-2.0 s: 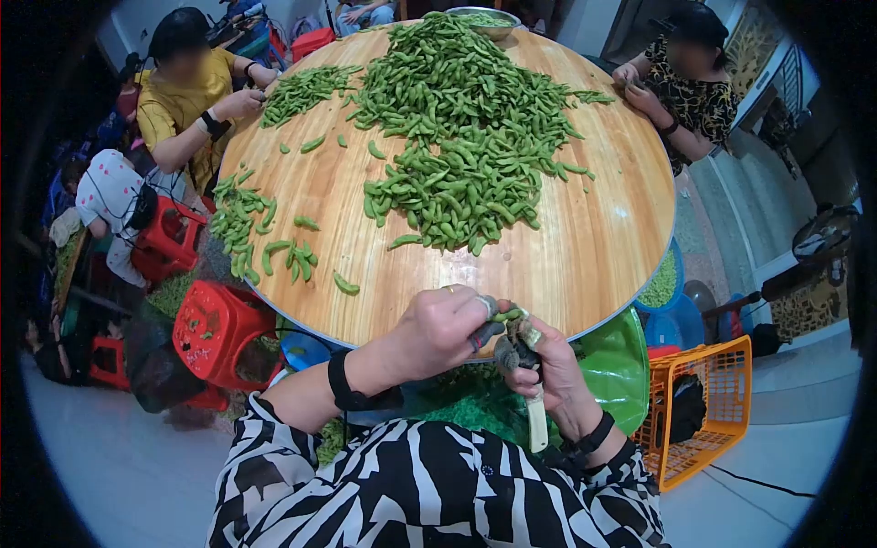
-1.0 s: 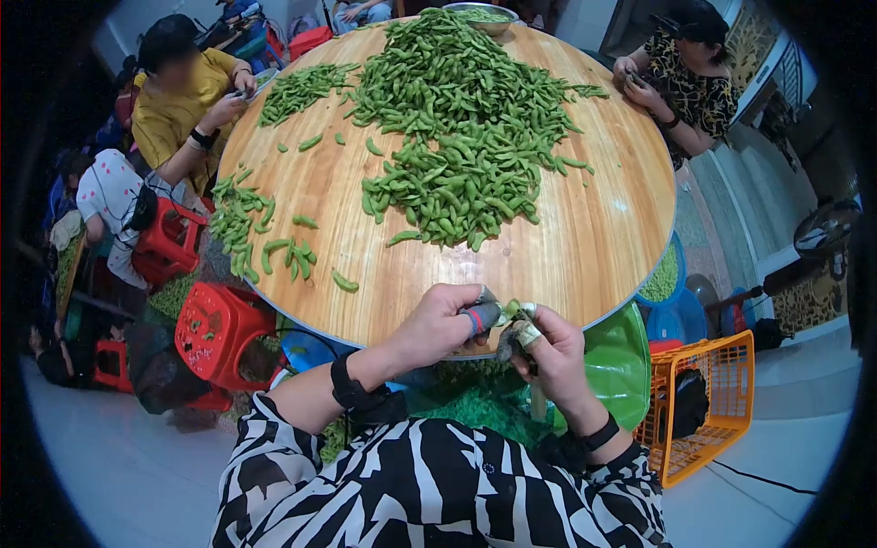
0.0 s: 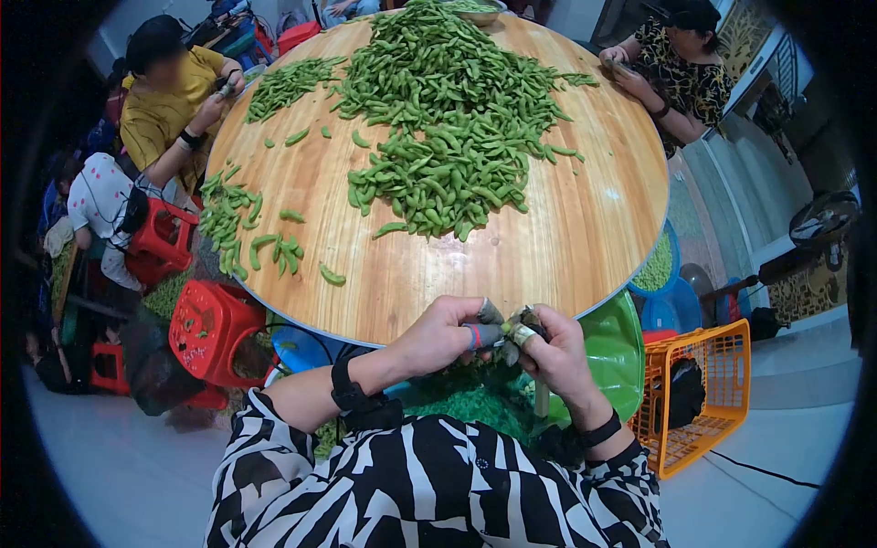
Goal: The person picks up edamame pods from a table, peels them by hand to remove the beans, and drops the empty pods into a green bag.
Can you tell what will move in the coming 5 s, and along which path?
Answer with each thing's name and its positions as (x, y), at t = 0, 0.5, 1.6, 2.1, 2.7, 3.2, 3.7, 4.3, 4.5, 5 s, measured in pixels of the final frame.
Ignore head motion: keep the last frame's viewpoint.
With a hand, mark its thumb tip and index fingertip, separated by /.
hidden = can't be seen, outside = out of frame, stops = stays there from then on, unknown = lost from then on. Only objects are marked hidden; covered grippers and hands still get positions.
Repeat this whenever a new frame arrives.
small knife with pale handle: (540, 381) (532, 380) (528, 376) (525, 383) (522, 391) (513, 386) stops
green edamame pod: (507, 329) (507, 332) (494, 347) (460, 359) (289, 215) stops
green edamame pod: (389, 227) (389, 227) (389, 227) (389, 227) (389, 225) (416, 257) (454, 305) (479, 306) (479, 307) (484, 311)
left hand: (497, 333)/(503, 334) (494, 328)/(498, 337) (489, 329)/(487, 330) (457, 365)/(452, 361) (379, 228)/(382, 222) (408, 263)/(412, 260) (457, 318)/(459, 291) (468, 310)/(458, 273) (469, 312)/(458, 272) (469, 309)/(463, 278)
right hand: (519, 335)/(513, 329) (518, 334)/(513, 337) (503, 348)/(510, 332) (498, 361)/(495, 349) (519, 335)/(498, 339) (501, 335)/(475, 324) (501, 328)/(474, 310) (497, 326)/(473, 296) (497, 325)/(471, 298) (501, 326)/(479, 299)

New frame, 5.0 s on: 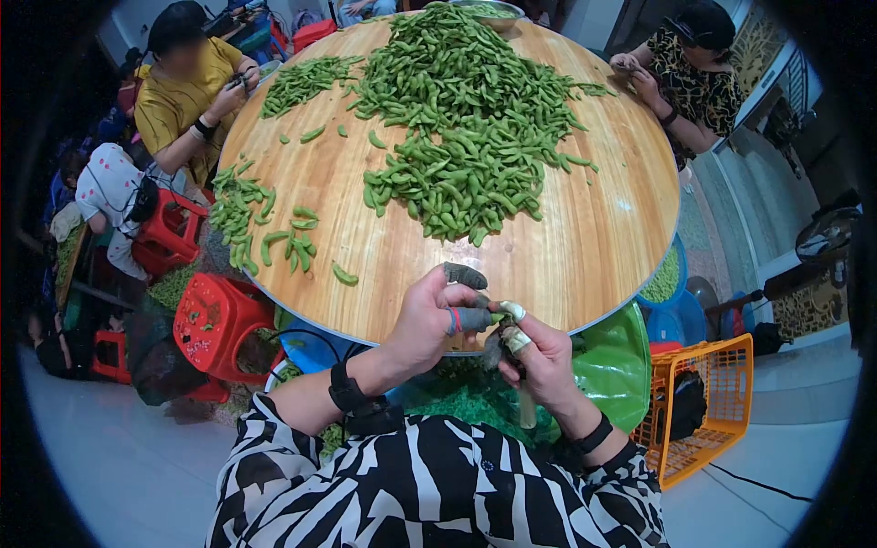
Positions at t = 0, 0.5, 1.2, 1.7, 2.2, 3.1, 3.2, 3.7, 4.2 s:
small knife with pale handle: (523, 388) hidden hidden (541, 389) (521, 381) (527, 383) (528, 384) (531, 392) (537, 386)
green edamame pod: hidden hidden hidden hidden (451, 257) (511, 302) (512, 303) (503, 309) (507, 314)
bunch of empty edamame pods: (290, 247) (290, 247) (232, 212) hidden hidden hidden hidden hidden hidden
left hand: (484, 314)/(478, 283) (499, 328)/(499, 298) (255, 224)/(256, 212) (396, 173)/(391, 167) (452, 272)/(458, 249) (498, 306)/(492, 274) (497, 305)/(492, 273) (486, 321)/(487, 302) (492, 305)/(502, 311)
right hand: (514, 332)/(493, 304) (509, 344)/(506, 318) (520, 357)/(519, 349) (535, 343)/(514, 337) (517, 325)/(490, 305) (526, 322)/(505, 292) (525, 323)/(503, 296) (523, 322)/(499, 297) (531, 325)/(507, 301)

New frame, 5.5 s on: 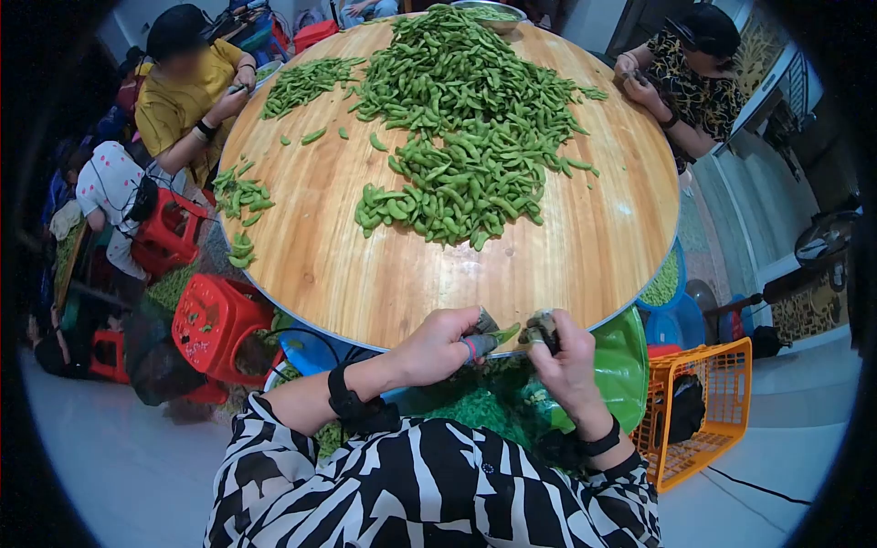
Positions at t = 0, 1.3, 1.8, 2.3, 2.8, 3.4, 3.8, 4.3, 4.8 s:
small knife with pale handle: hidden hidden hidden (525, 376) (529, 382) (529, 386) (529, 393) (533, 388) (542, 387)
green edamame pod: (504, 334) (278, 217) stops
green edamame pod: hidden hidden hidden (499, 277) (511, 298) (511, 304) (505, 310) (514, 310) (525, 329)
left hand: (489, 345)/(493, 343) (348, 227)/(356, 211) (392, 226)/(387, 210) (476, 276)/(476, 264) (491, 310)/(493, 296) (485, 311)/(491, 297) (489, 322)/(497, 300) (492, 301)/(502, 302) (517, 344)/(519, 318)
right hand: (532, 343)/(535, 330) (515, 333)/(522, 318) (480, 383)/(485, 368) (522, 320)/(501, 299) (529, 329)/(503, 293) (527, 321)/(502, 299) (526, 317)/(500, 300) (531, 327)/(508, 299) (539, 349)/(521, 319)

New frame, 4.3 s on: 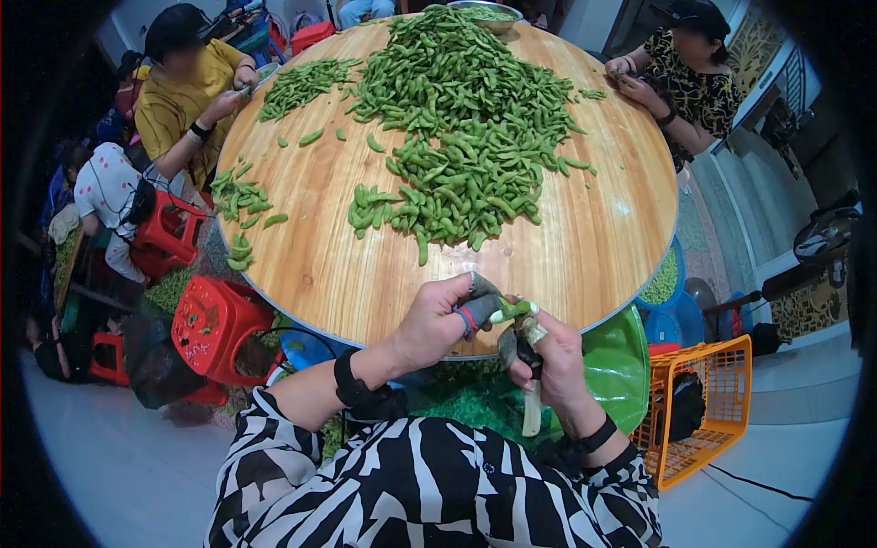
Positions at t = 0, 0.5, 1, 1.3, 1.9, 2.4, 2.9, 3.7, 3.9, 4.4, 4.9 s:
green edamame pod: (513, 310) (522, 328) (512, 327) (507, 327) (507, 332) (467, 339) (325, 225) stops
green edamame pod: (422, 248) (422, 248) (422, 248) (422, 248) (422, 248) (422, 248) (428, 250) (513, 314) (518, 316) (507, 325) (516, 320)
left hand: (490, 301)/(500, 302) (516, 343)/(517, 318) (512, 338)/(520, 321) (508, 333)/(515, 318) (511, 337)/(517, 323) (463, 345)/(469, 326) (427, 256)/(417, 245) (502, 324)/(504, 307) (507, 324)/(509, 307) (499, 333)/(500, 313) (497, 327)/(500, 326)
right hand: (529, 326)/(506, 299) (537, 349)/(519, 319) (540, 341)/(520, 310) (527, 346)/(513, 316) (525, 343)/(530, 324) (510, 367)/(512, 349) (544, 338)/(518, 335) (530, 332)/(508, 303) (533, 332)/(508, 308) stops

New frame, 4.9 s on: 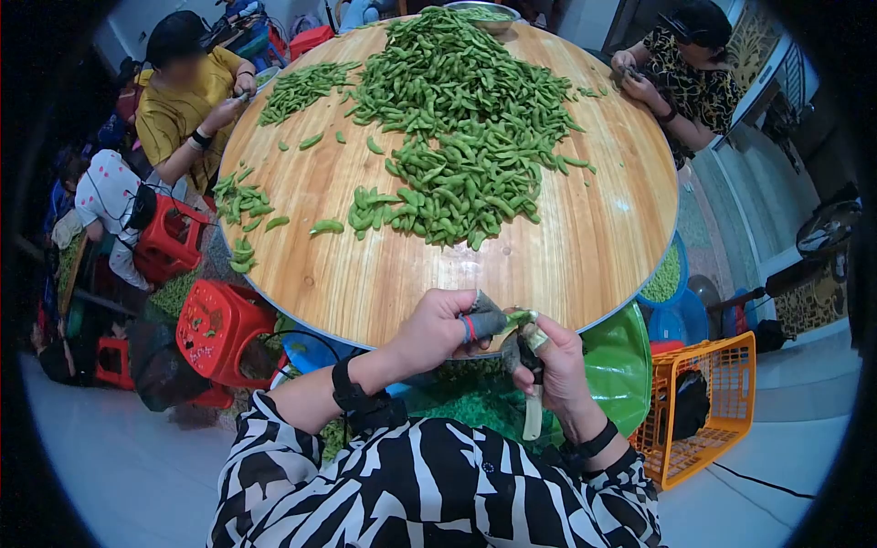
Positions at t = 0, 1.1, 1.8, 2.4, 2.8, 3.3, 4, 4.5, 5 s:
green edamame pod: (326, 226) (326, 226) (320, 224) (273, 224) stops
green edamame pod: (514, 318) (504, 357) (364, 267) (291, 217) stops
green edamame pod: hidden hidden hidden (389, 196) (520, 297) (526, 302) (525, 308) stops
left hand: (495, 325)/(498, 325) (485, 361)/(494, 346) (319, 230)/(318, 221) (375, 201)/(377, 193) (500, 305)/(504, 284) (506, 311)/(504, 282) (504, 319)/(504, 292) (504, 328)/(507, 309) (505, 314)/(508, 313)
right hand: (528, 332)/(508, 313) (517, 371)/(526, 356) (516, 376)/(515, 367) (540, 342)/(517, 329) (533, 328)/(511, 300) (542, 325)/(518, 296) (540, 325)/(516, 300) stops

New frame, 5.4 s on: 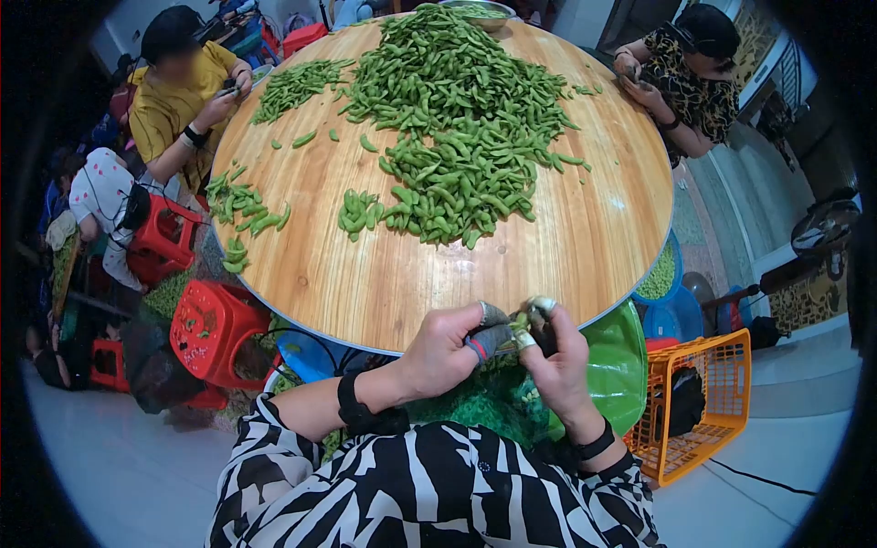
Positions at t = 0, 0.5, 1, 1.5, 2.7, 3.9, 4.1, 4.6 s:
green edamame pod: (515, 330) (511, 355) (516, 365) (507, 368) (276, 209) stops
green edamame pod: hidden hidden hidden hidden (415, 243) (500, 328) (506, 332) (520, 330)
left hand: (497, 335)/(502, 326) (500, 368)/(507, 343) (493, 379)/(508, 354) (497, 375)/(514, 352) (411, 259)/(405, 247) (497, 333)/(501, 312) (485, 338)/(491, 321) (502, 337)/(504, 329)
right hand: (524, 336)/(529, 310) (523, 360)/(532, 344) (520, 378)/(529, 360) (516, 385)/(523, 368) (523, 345)/(500, 325) (525, 337)/(498, 316) (520, 342)/(493, 323) (526, 345)/(503, 321)

